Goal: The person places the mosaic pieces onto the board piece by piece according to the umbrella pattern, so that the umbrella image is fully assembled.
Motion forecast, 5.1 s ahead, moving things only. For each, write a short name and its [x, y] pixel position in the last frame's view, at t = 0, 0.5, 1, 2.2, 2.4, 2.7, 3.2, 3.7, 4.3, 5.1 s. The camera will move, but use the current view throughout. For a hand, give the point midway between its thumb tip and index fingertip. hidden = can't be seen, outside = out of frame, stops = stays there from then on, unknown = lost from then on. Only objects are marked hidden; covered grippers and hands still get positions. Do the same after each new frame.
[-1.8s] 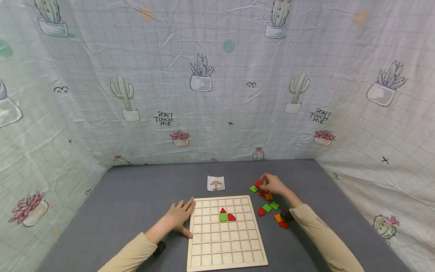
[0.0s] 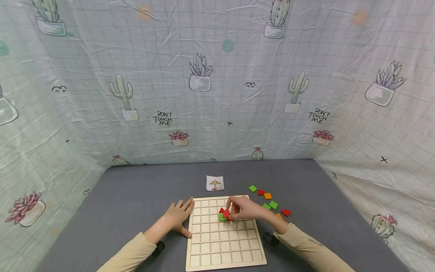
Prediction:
red quarter-circle tile: [226, 214] [218, 219] [214, 218] stops
right hand: [227, 215] [219, 219] [215, 220] [214, 220] [214, 220] [216, 219] [227, 215] [248, 205] [268, 198] [269, 196]

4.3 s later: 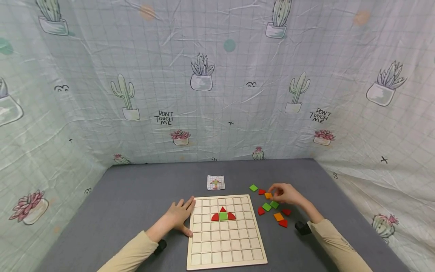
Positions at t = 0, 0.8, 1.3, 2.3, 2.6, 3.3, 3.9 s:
orange square tile: [268, 196] [268, 196] [267, 193] [269, 192] [269, 192] [260, 203] [249, 212]
right hand: [269, 197] [270, 196] [269, 194] [270, 194] [271, 195] [263, 206] [250, 214]

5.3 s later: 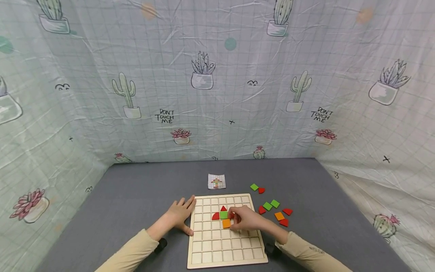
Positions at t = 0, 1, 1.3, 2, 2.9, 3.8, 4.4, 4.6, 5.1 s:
green square tile: [275, 203] [275, 203] [275, 203] hidden [275, 203] [274, 201] [271, 200] [268, 200] [255, 207]
right hand: [229, 226] [228, 225] [234, 220] [266, 203] [276, 203] [276, 203] [273, 202] [270, 203] [257, 211]

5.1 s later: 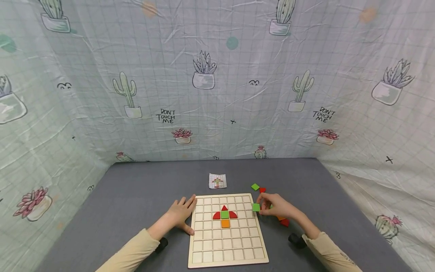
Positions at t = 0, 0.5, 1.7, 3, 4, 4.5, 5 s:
green square tile: [256, 207] [243, 219] [234, 223] stops
right hand: [258, 211] [245, 221] [236, 224] [236, 225] [256, 194] [259, 188] [256, 187]

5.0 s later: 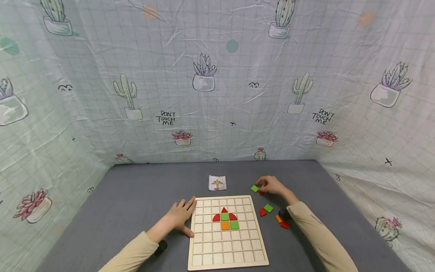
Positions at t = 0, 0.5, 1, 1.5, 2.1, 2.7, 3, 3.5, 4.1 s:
green square tile: [255, 188] [252, 187] [253, 185] [250, 187] [236, 208] [221, 224] [219, 226] stops
right hand: [256, 188] [253, 188] [254, 188] [251, 189] [237, 211] [223, 226] stops

